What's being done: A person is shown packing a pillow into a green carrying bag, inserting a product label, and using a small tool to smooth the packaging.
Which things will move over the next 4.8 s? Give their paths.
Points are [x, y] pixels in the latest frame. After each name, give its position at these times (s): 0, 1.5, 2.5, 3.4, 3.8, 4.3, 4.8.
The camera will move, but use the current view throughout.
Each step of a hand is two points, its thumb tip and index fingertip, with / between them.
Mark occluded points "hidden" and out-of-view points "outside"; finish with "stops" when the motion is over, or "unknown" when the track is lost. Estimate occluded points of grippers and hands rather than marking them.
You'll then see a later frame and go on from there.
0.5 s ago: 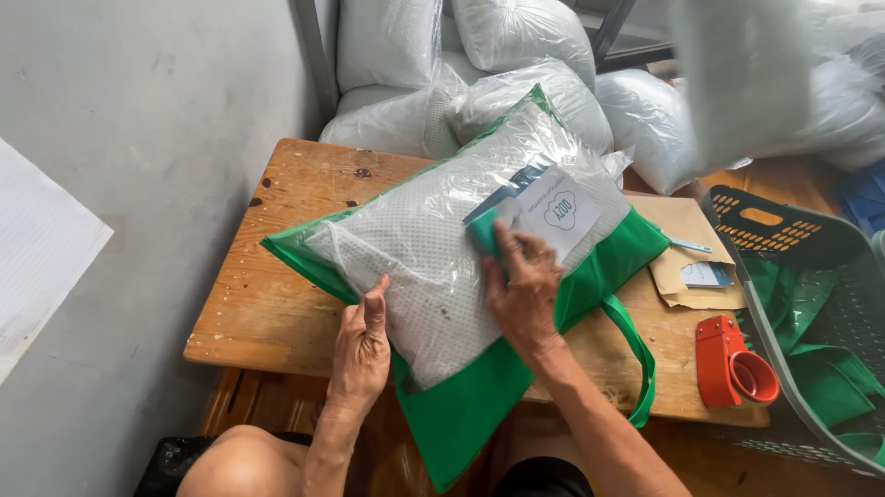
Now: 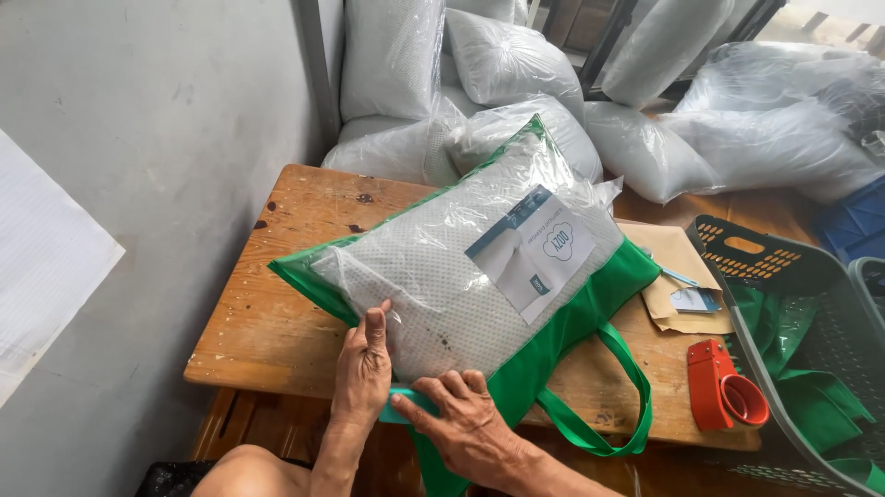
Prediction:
small teal smoothing tool: [405, 406] [465, 184] [473, 172] [435, 222] [530, 176] [502, 225] [478, 306]
left hand: [369, 313]/[390, 301] [430, 336]/[352, 320] [442, 339]/[359, 311] [440, 332]/[362, 306] [438, 333]/[362, 300] [440, 329]/[366, 302] [432, 307]/[368, 300]
right hand: [430, 411]/[397, 399] [455, 191]/[476, 191] [475, 174]/[491, 166] [443, 237]/[442, 214] [528, 185]/[537, 165] [511, 242]/[507, 216] [495, 335]/[475, 309]

